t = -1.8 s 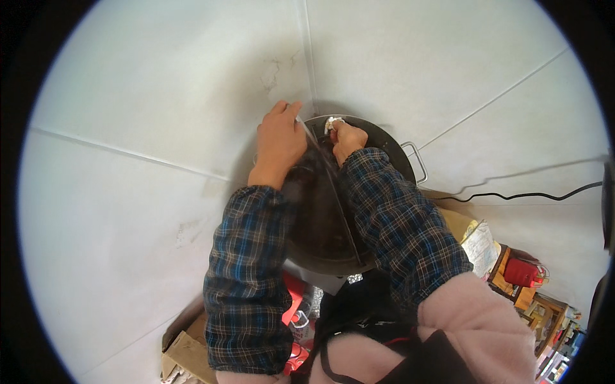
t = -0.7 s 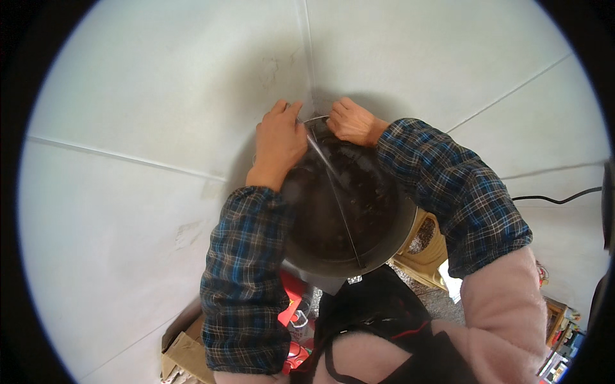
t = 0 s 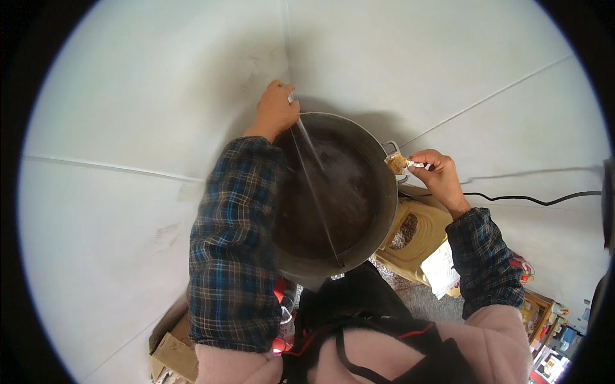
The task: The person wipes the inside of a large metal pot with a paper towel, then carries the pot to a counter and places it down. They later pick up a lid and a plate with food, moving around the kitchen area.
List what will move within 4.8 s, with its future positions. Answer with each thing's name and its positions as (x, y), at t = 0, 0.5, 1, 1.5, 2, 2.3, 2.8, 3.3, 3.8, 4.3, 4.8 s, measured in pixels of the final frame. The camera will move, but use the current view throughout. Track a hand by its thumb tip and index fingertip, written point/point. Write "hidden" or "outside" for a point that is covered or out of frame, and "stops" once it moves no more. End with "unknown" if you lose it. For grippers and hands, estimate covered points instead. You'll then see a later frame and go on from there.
stained crumpled paper towel: (399, 164) (409, 167) (374, 185) (336, 208) (291, 207) (268, 215) (258, 194) (257, 195) (254, 184) (252, 175) (282, 209)
left hand: (296, 101)/(294, 84) (248, 202)/(246, 183) (324, 320)/(321, 312) (295, 330)/(291, 321) (310, 327)/(306, 320) (313, 330)/(309, 323) (307, 333)/(302, 325) (305, 331)/(299, 324) (308, 332)/(303, 325) (308, 334)/(302, 326) (305, 337)/(297, 329)
right hand: (413, 168)/(413, 162) (420, 172)/(415, 168) (390, 186)/(383, 183) (354, 213)/(348, 207) (301, 197)/(295, 196) (273, 206)/(269, 205) (256, 184)/(260, 180) (257, 186)/(260, 183) (256, 174)/(258, 171) (252, 166)/(252, 164) (276, 199)/(275, 194)

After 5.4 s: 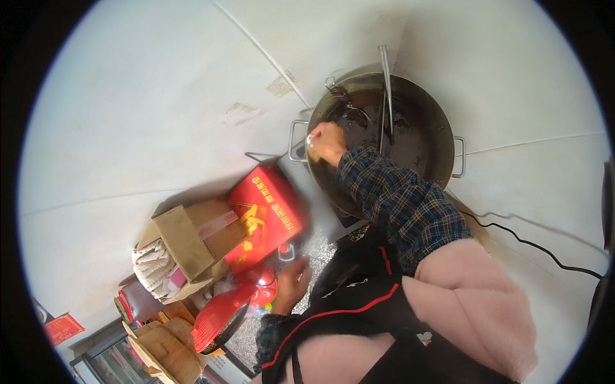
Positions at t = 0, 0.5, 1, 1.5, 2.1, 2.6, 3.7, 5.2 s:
stained crumpled paper towel: (312, 147) (460, 191) (447, 235) (416, 304) (388, 364) (337, 383) (242, 364) outside
left hand: (310, 270)/(307, 260) (305, 265)/(304, 256) (310, 243)/(311, 233) (326, 242)/(333, 231) (371, 326)/(376, 321) (375, 340)/(379, 336) outside outside
right hand: (310, 140)/(311, 139) (464, 180)/(461, 175) (456, 230)/(455, 226) (420, 305)/(422, 302) (391, 369)/(392, 369) outside (236, 365)/(236, 364) outside

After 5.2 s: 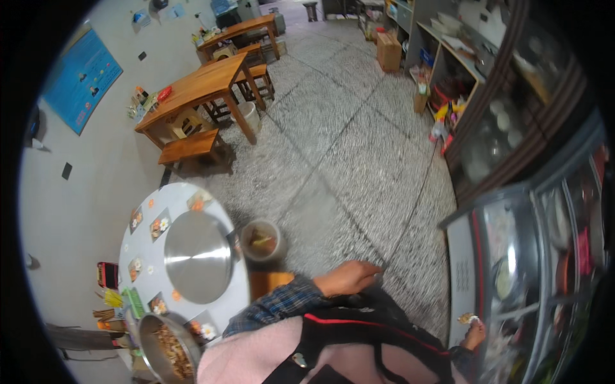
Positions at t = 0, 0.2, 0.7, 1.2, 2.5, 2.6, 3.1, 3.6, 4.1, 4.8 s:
stained crumpled paper towel: (468, 319) (462, 235) (414, 130) (398, 81) (335, 18) (336, 17) (337, 11) (319, 5) (315, 2) (303, 0)
left hand: (372, 279)/(378, 269) (365, 221)/(368, 211) (307, 128)/(304, 132) (327, 70)/(328, 71) (301, 27)/(300, 29) (300, 25)/(298, 28) (308, 12)/(308, 14) (293, 10)/(292, 12) (292, 6)/(292, 7) (284, 5)/(284, 6)
right hand: (475, 319)/(474, 319) (469, 234)/(469, 233) (420, 128)/(421, 128) (401, 79)/(402, 80) (337, 17)/(338, 18) (338, 16)/(338, 17) (339, 10)/(339, 11) (320, 4)/(321, 5) (317, 2)/(317, 2) outside

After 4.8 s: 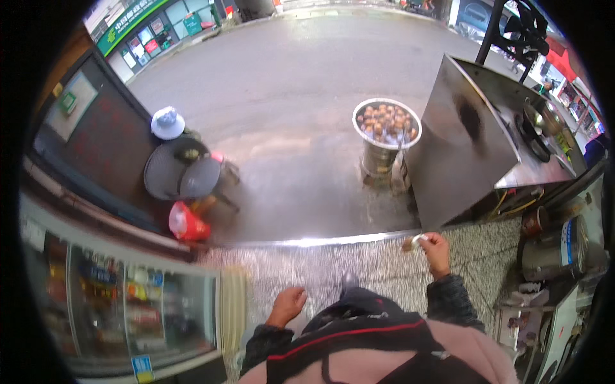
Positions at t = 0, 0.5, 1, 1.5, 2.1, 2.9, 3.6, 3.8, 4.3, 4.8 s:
stained crumpled paper towel: (413, 242) (359, 165) (354, 122) (350, 96) (386, 100) (412, 106) (473, 104) (485, 114) (502, 123) (519, 105)
left hand: (305, 300)/(303, 295) (252, 217)/(250, 217) (270, 154)/(270, 154) (277, 95)/(276, 97) (347, 77)/(349, 78) (398, 74)/(401, 76) (437, 81)/(437, 83) (452, 82)/(452, 83) (460, 80)/(458, 81) (476, 83)/(474, 84)
right hand: (421, 245)/(422, 243) (363, 162)/(365, 163) (358, 122)/(359, 122) (354, 96)/(355, 96) (388, 101)/(390, 101) (414, 107)/(416, 108) (476, 105)/(477, 106) (487, 115)/(488, 116) (504, 124)/(505, 125) (520, 111)/(522, 113)

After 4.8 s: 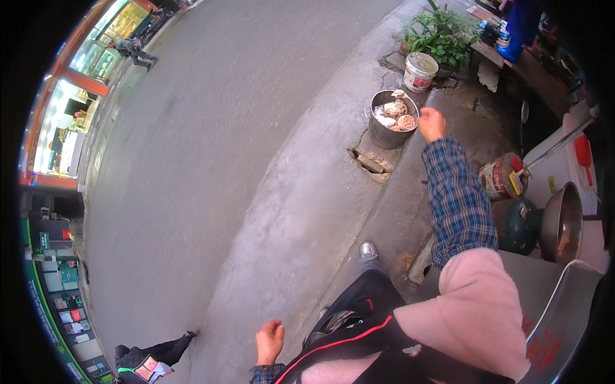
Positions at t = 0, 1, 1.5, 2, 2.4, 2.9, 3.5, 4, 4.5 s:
left hand: (281, 327)/(279, 323) outside/(236, 383) outside/(210, 383) outside outside outside outside outside outside
right hand: (416, 121)/(421, 114) (194, 310)/(199, 299) (205, 380)/(207, 376) outside outside outside outside outside outside

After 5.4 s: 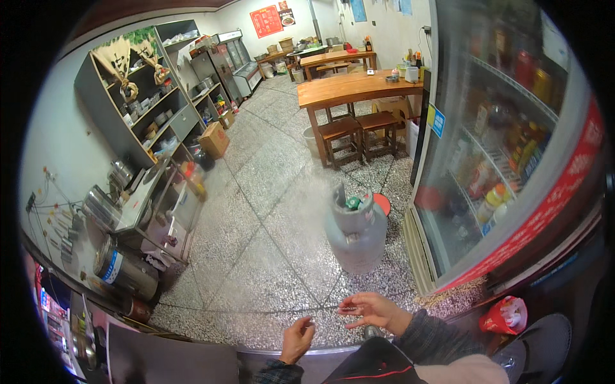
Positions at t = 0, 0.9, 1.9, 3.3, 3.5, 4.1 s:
left hand: (310, 327)/(308, 319) (227, 284)/(227, 283) (242, 179)/(244, 181) (313, 105)/(312, 108) (317, 101)/(316, 105) (322, 100)/(320, 103)
right hand: (355, 300)/(345, 303) (283, 231)/(282, 231) (306, 134)/(306, 141) (416, 75)/(423, 84) (417, 78)/(422, 84) (421, 79)/(422, 79)

